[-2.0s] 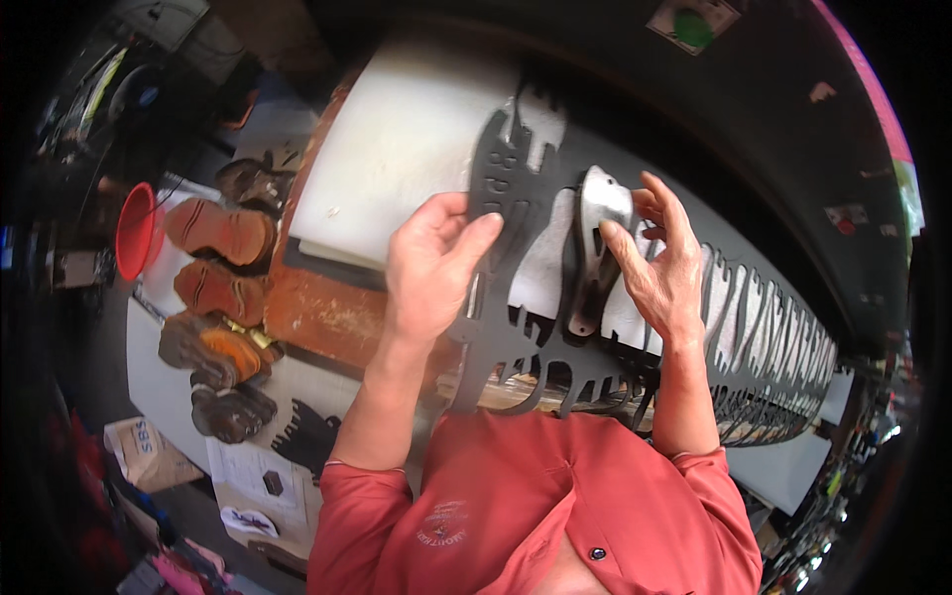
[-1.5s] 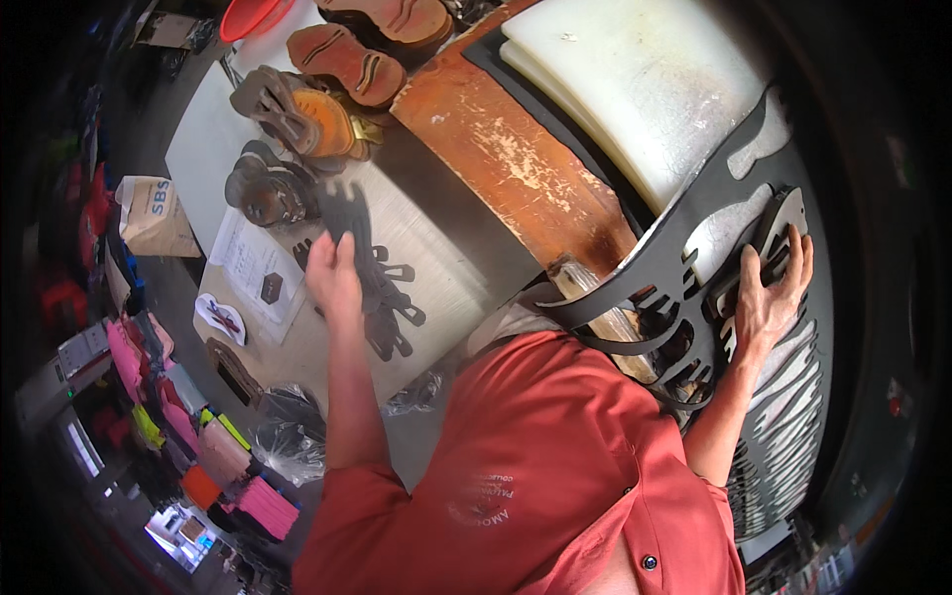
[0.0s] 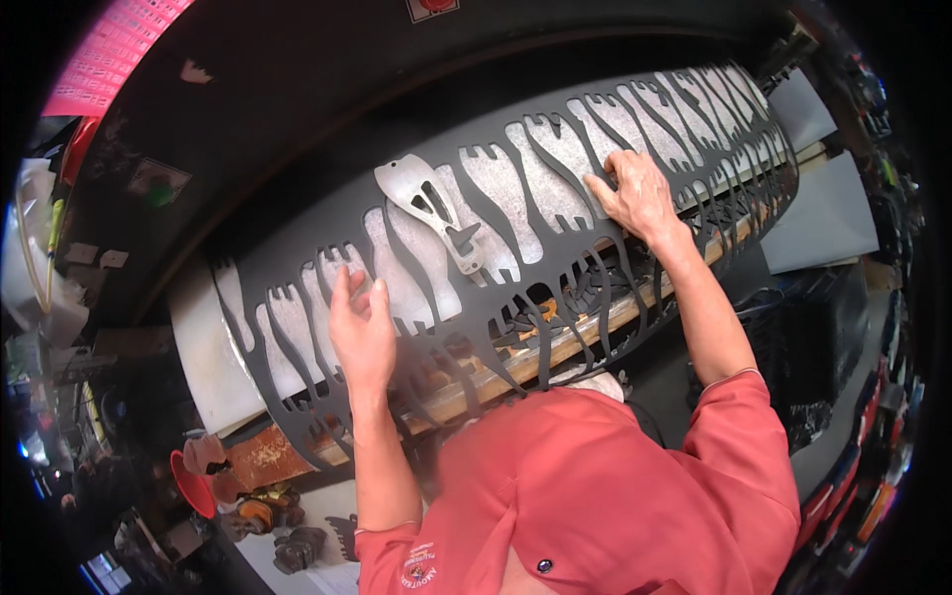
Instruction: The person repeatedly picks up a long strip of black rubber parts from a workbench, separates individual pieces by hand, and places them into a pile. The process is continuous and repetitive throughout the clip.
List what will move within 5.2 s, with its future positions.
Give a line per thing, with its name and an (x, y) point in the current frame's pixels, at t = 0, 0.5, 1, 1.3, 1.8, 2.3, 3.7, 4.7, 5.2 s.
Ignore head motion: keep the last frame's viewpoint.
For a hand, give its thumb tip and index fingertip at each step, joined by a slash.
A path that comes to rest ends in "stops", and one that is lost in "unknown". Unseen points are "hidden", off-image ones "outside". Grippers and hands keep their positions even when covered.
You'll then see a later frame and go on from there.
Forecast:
metal cutting die: (431, 213) (431, 213) (431, 213) (431, 213) (437, 298) (240, 339) (261, 307) hidden hidden
large black rubber sheet with cutouts: (491, 283) (509, 252) (501, 249) (497, 254) (403, 295) (396, 298) (364, 291) (377, 272) (345, 276)
orange sliding press table with white cutting board: (245, 409) (245, 409) (245, 409) (245, 409) (245, 409) (245, 409) (245, 409) (211, 358) (204, 360)
left hand: (374, 283)/(345, 267) (387, 332)/(379, 321) (429, 385)/(421, 376) (432, 375)/(423, 366) (287, 356)/(274, 341) (258, 351)/(244, 333) (265, 382)/(257, 363) (286, 291)/(288, 308) (300, 274)/(288, 271)
right hand: (597, 177)/(615, 170) (624, 210)/(633, 214) (644, 263)/(653, 263) (585, 229)/(590, 204) (484, 285)/(461, 212) (303, 323)/(260, 337) (321, 345)/(274, 298) (198, 277)/(186, 266) (345, 244)/(357, 238)

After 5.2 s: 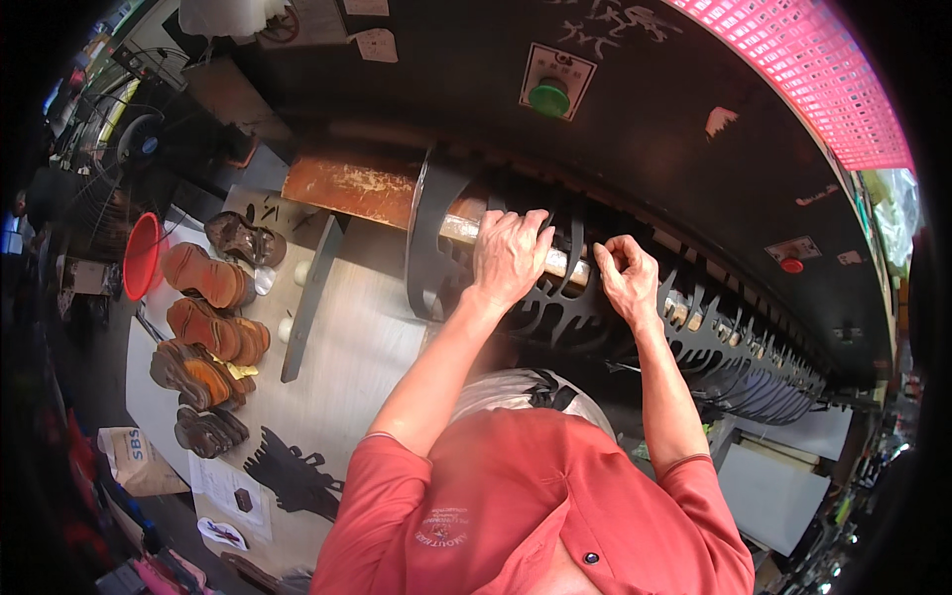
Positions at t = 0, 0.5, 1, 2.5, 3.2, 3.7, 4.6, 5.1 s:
metal cutting die: hidden hidden (485, 223) (601, 308) (594, 299) (597, 303) (530, 260) (521, 259)
large black rubber sheet with cutouts: (602, 283) (604, 294) (555, 344) stops
black rubber cut piece: hidden hidden hidden (372, 257) (276, 420) stops
orange sliding press table with white cutting board: (354, 178) (356, 175) (321, 297) stops
left hand: (550, 230)/(542, 216) (545, 246)/(542, 230) (442, 281)/(454, 263) (316, 292)/(341, 283) (239, 436)/(238, 435) (538, 270)/(529, 221) (510, 346)/(502, 301) (509, 353)/(498, 307)
right hand: (596, 249)/(605, 254) (595, 270)/(604, 269) (495, 279)/(511, 234) (651, 341)/(624, 286) (580, 340)/(606, 292) (588, 340)/(612, 293) (567, 253)/(567, 216) (566, 270)/(556, 232)

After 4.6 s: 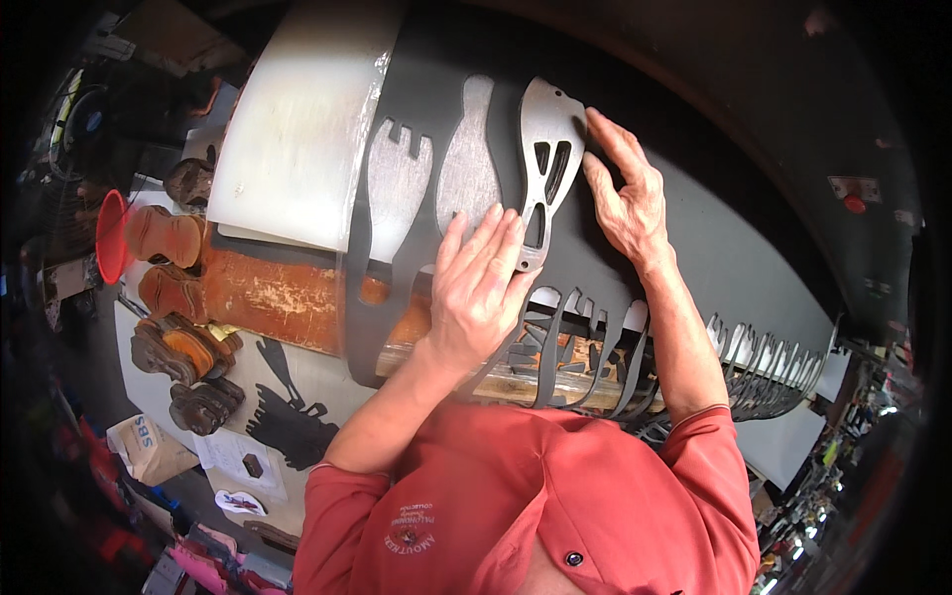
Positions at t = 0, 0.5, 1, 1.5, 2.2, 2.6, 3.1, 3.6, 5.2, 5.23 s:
metal cutting die: (547, 167) (536, 165) (536, 165) hidden hidden hidden (477, 234) (493, 396) (506, 489) (507, 463)
large black rubber sheet with cutouts: (595, 260) (594, 266) (613, 298) (633, 354) (567, 348) (560, 363) (503, 436) (489, 450) (448, 494) (448, 494)
orange sliding press table with white cutting board: (290, 238) (285, 234) (271, 223) (236, 209) (242, 223) (235, 241) (242, 344) stops
left hand: (526, 271)/(518, 219) (526, 281)/(515, 228) (497, 332)/(490, 331) (481, 282)/(473, 279) (558, 309)/(562, 299) (540, 337)/(545, 328) (425, 416)/(431, 410) (393, 376)/(383, 344) (201, 429)/(204, 422) (205, 432)/(205, 426)
right hand: (591, 160)/(590, 115) (590, 180)/(580, 134) (581, 247)/(592, 216) (455, 243)/(450, 180) (613, 271)/(616, 260) (600, 301)/(599, 295) (450, 277)/(529, 189) (453, 423)/(518, 382) (500, 480)/(476, 541) (511, 459)/(461, 505)

